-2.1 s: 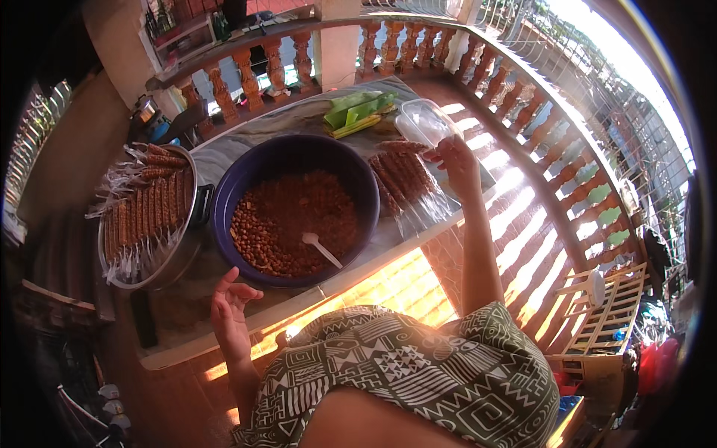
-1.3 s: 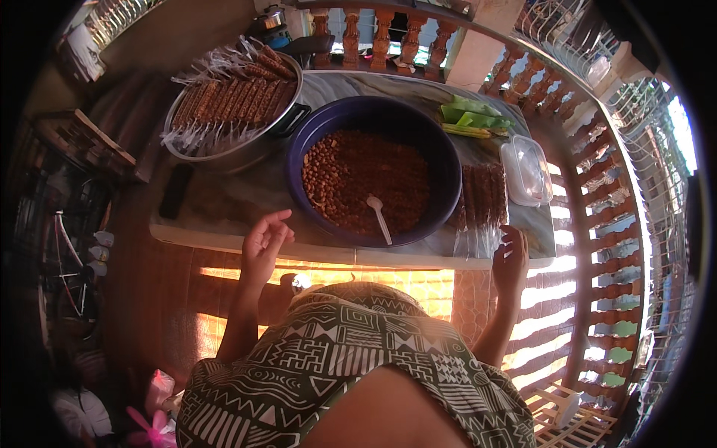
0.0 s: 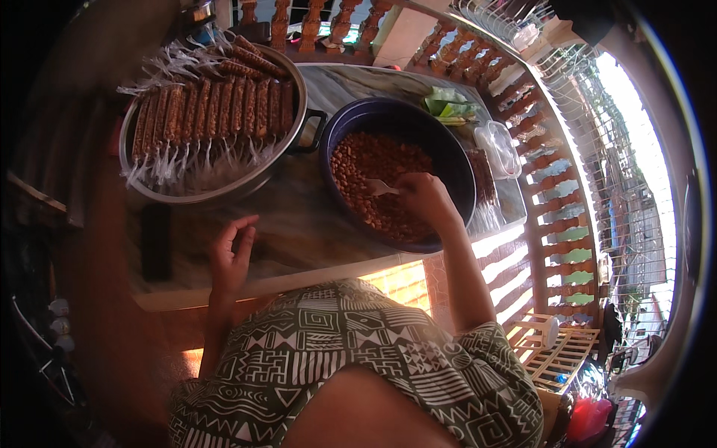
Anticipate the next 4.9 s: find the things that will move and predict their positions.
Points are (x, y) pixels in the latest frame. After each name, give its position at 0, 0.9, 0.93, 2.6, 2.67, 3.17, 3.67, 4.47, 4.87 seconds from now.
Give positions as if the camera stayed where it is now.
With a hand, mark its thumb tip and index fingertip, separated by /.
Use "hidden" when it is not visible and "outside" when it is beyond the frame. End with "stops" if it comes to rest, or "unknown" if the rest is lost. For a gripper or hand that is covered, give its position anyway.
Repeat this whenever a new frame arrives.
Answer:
white plastic spoon: (389, 189) (623, 308) (634, 303) (449, 215) stops
narrow clear plastic bag: hidden hidden hidden hidden hidden hidden (218, 171) (207, 174) (289, 268)
left hand: (251, 229)/(254, 219) (294, 225)/(294, 217) (296, 223)/(296, 215) (291, 230)/(292, 219) (275, 223)/(274, 217) (216, 187)/(213, 173) (211, 178)/(207, 181) (205, 163)/(208, 160) (295, 266)/(294, 258)
right hand: (406, 189)/(400, 185) (613, 259)/(615, 246) (621, 260)/(623, 249) (492, 204)/(496, 183) (491, 201)/(493, 181) (507, 218)/(507, 202) (492, 246)/(494, 232) (307, 244)/(292, 224) (306, 262)/(297, 240)

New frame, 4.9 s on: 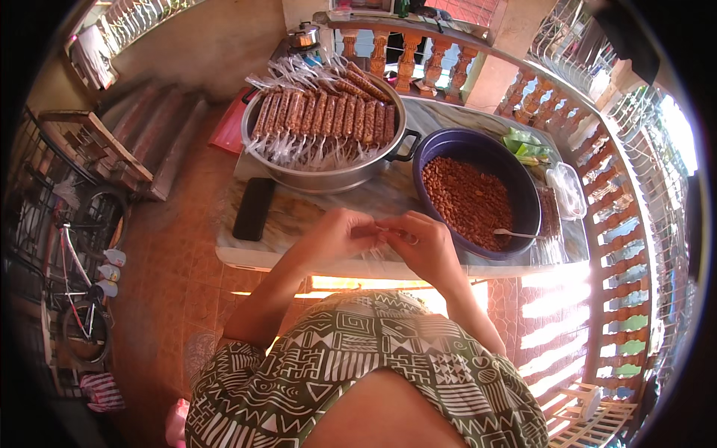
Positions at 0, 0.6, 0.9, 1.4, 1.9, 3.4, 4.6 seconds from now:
white plastic spoon: (513, 234) (513, 234) (513, 234) (513, 234) (513, 234) (513, 234) (497, 187)
narrow clear plastic bag: (375, 241) (424, 315) (426, 355) (399, 374) (338, 366) (425, 265) (447, 223)
left hand: (380, 242)/(380, 237) (411, 338)/(420, 310) (420, 363)/(422, 358) (383, 379)/(383, 379) (350, 358)/(356, 355) (427, 258)/(435, 264) (448, 220)/(451, 218)
right hand: (391, 236)/(388, 216) (430, 320)/(431, 321) (431, 351)/(432, 354) (400, 359)/(406, 364) (410, 345)/(403, 338) (570, 262)/(567, 255) (512, 189)/(504, 186)

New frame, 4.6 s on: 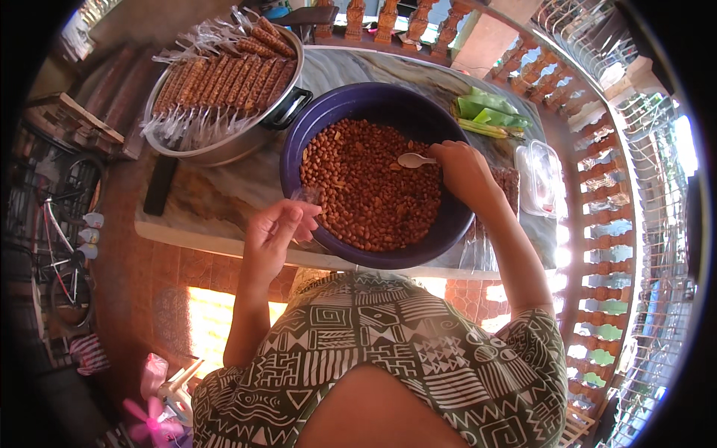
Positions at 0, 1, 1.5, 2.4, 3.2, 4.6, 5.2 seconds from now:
white plastic spoon: (423, 160) (435, 149) (431, 137) (421, 127) (411, 176) (426, 130) (410, 148)
narrow clear plastic bag: (303, 213) (359, 192) (362, 198) (359, 196) (344, 194) (363, 197) (323, 188)
left hand: (298, 211)/(315, 205) (362, 187)/(378, 180) (369, 186)/(393, 182) (359, 176)/(388, 167) (335, 173)/(368, 162) (361, 176)/(393, 168) (316, 166)/(348, 148)
right hand: (446, 166)/(435, 160) (450, 153)/(442, 142) (446, 138)/(437, 126) (451, 119)/(442, 116) (418, 177)/(412, 171) (444, 115)/(440, 117) (426, 138)/(421, 139)

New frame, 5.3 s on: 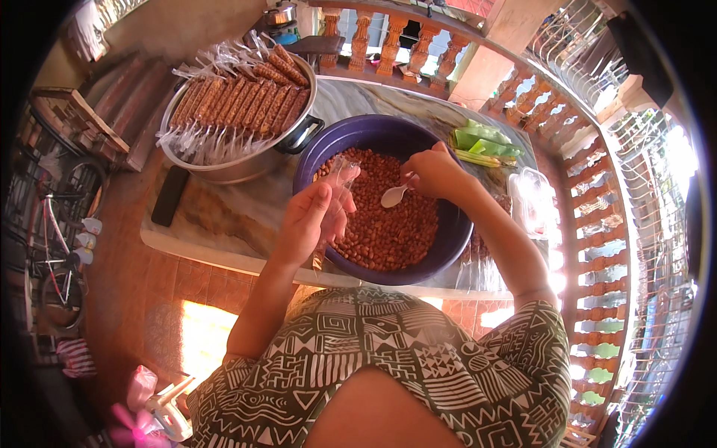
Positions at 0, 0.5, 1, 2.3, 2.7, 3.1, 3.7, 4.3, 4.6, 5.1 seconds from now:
white plastic spoon: (401, 190) (410, 181) (427, 142) (405, 196) (406, 187) (436, 133) (421, 138) (405, 166) (384, 191) (397, 167)
narrow clear plastic bag: (332, 209) (346, 217) (358, 220) (353, 218) (356, 217) (357, 218) (360, 219) (345, 224) (343, 214) (344, 213)
left hand: (325, 184)/(352, 171) (349, 186)/(374, 178) (363, 186)/(390, 182) (356, 184)/(383, 177) (357, 184)/(383, 177) (361, 183)/(388, 178) (364, 185)/(391, 178) (343, 182)/(372, 172) (338, 176)/(365, 168) (341, 173)/(368, 166)
right hand: (411, 188)/(408, 186) (422, 180)/(415, 175) (441, 137)/(431, 131) (413, 195)/(409, 192) (417, 185)/(412, 182) (449, 132)/(439, 125) (435, 129)/(429, 127) (419, 155)/(413, 153) (394, 189)/(390, 186) (410, 166)/(404, 161)

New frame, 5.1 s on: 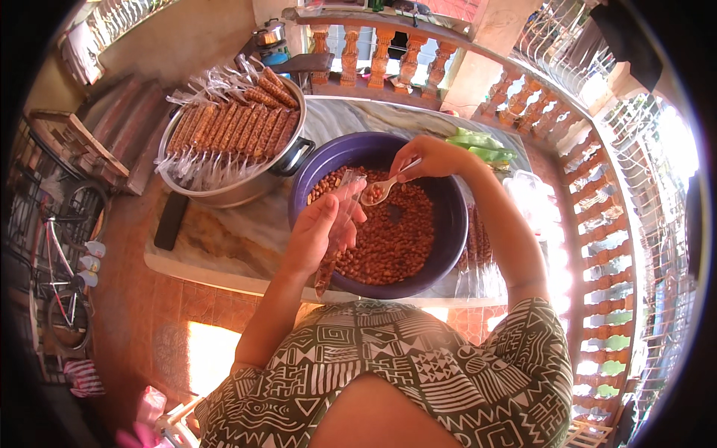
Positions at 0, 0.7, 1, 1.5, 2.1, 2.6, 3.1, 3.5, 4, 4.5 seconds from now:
white plastic spoon: (389, 183) (401, 149) (401, 149) (398, 151) (393, 200) (372, 226) (423, 142) (409, 140) stops
narrow clear plastic bag: (337, 232) (350, 237) (350, 237) (351, 237) (332, 237) (333, 231) (344, 228) (349, 232) stops
left hand: (332, 194)/(359, 184) (351, 198)/(375, 189) (349, 198)/(375, 189) (351, 198)/(376, 187) (318, 210)/(348, 182) (320, 197)/(349, 175) (341, 188)/(366, 177) (357, 190)/(382, 181) stops
right hand: (402, 180)/(395, 177) (415, 140)/(407, 139) (414, 139)/(406, 138) (414, 140)/(408, 140) (401, 193)/(398, 193) (381, 223)/(375, 223) (433, 141)/(423, 136) (424, 135)/(415, 132) (416, 133)/(408, 130) (417, 131)/(410, 128)

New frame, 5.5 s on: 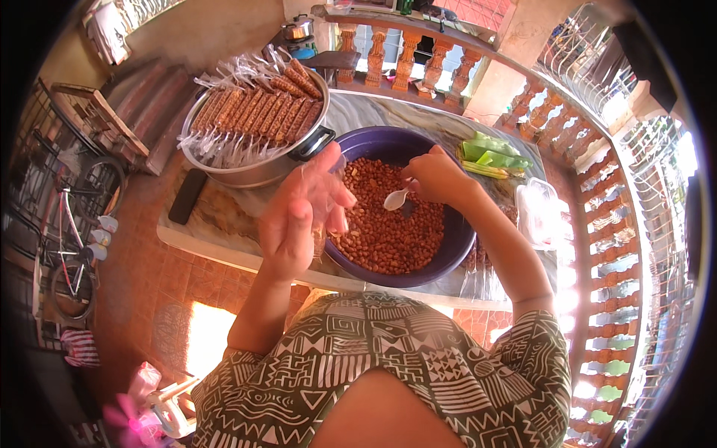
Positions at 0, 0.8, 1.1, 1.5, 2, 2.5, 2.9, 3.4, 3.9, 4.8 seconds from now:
white plastic spoon: (403, 193) (380, 199) (423, 155) (421, 136) (415, 133) (431, 150) (424, 207) (413, 222) (402, 255) (427, 257)
narrow clear plastic bag: (316, 213) (338, 210) (342, 213) (352, 217) (352, 217) (339, 214) (288, 175) (272, 173) (281, 221) (517, 312)
left hand: (294, 213)/(329, 151) (337, 166)/(362, 152) (352, 164)/(375, 161) (367, 171)/(390, 169) (368, 172)/(389, 168) (340, 176)/(362, 160) (275, 153)/(304, 132) (229, 129)/(260, 110) (266, 212)/(311, 200) (508, 312)/(522, 309)
right hand: (413, 189)/(411, 188) (390, 198)/(385, 192) (434, 153)/(427, 148) (435, 129)/(429, 126) (429, 124)/(424, 123) (446, 144)/(441, 146) (439, 203)/(434, 205) (429, 222)/(426, 218) (412, 263)/(412, 260) (520, 309)/(519, 300)

